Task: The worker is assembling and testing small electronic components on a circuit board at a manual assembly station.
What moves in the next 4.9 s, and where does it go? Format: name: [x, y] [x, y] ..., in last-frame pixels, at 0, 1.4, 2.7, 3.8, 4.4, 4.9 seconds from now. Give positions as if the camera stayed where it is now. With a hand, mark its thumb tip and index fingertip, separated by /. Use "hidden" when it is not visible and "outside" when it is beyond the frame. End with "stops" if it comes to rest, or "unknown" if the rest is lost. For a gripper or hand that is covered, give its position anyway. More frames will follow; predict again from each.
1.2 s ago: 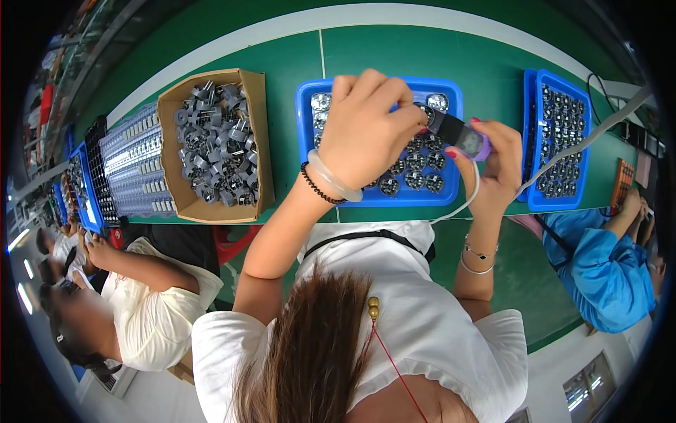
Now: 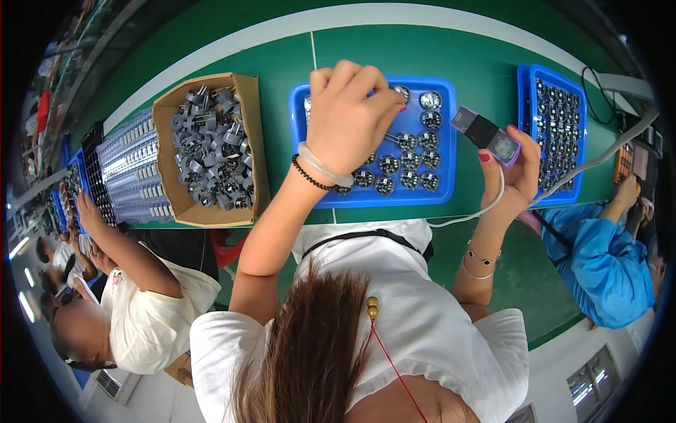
purple and black tester with white cable: [489, 136] [455, 168] [454, 176] [455, 195] [480, 194] [477, 194]
small round circuit board module: [399, 96] [385, 100] stops
small round circuit board module: hidden [425, 153] [428, 163] [427, 179] hidden hidden
left hand: [396, 110]/[398, 105] [414, 167]/[415, 158] [417, 176]/[421, 168] [418, 198]/[413, 189] [428, 196]/[425, 188] [436, 197]/[433, 191]
right hand: [471, 150]/[504, 127] [439, 186]/[461, 153] [444, 189]/[457, 158] [445, 210]/[458, 177] [470, 207]/[495, 181] [463, 207]/[488, 181]

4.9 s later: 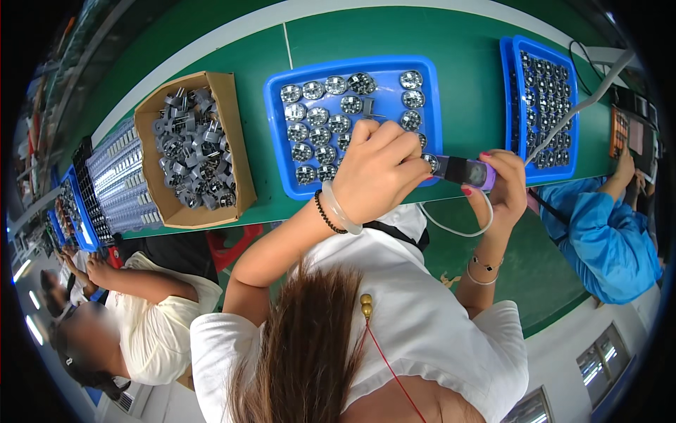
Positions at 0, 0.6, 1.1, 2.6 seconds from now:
purple and black tester with white cable: [467, 172] [460, 173] [484, 163] [463, 136]
left hand: [423, 179]/[419, 173] [431, 180]/[425, 173] [424, 186]/[422, 178] [418, 141]/[417, 132]
right hand: [453, 187]/[476, 158] [446, 190]/[468, 157] [472, 177]/[498, 146] [450, 150]/[468, 117]

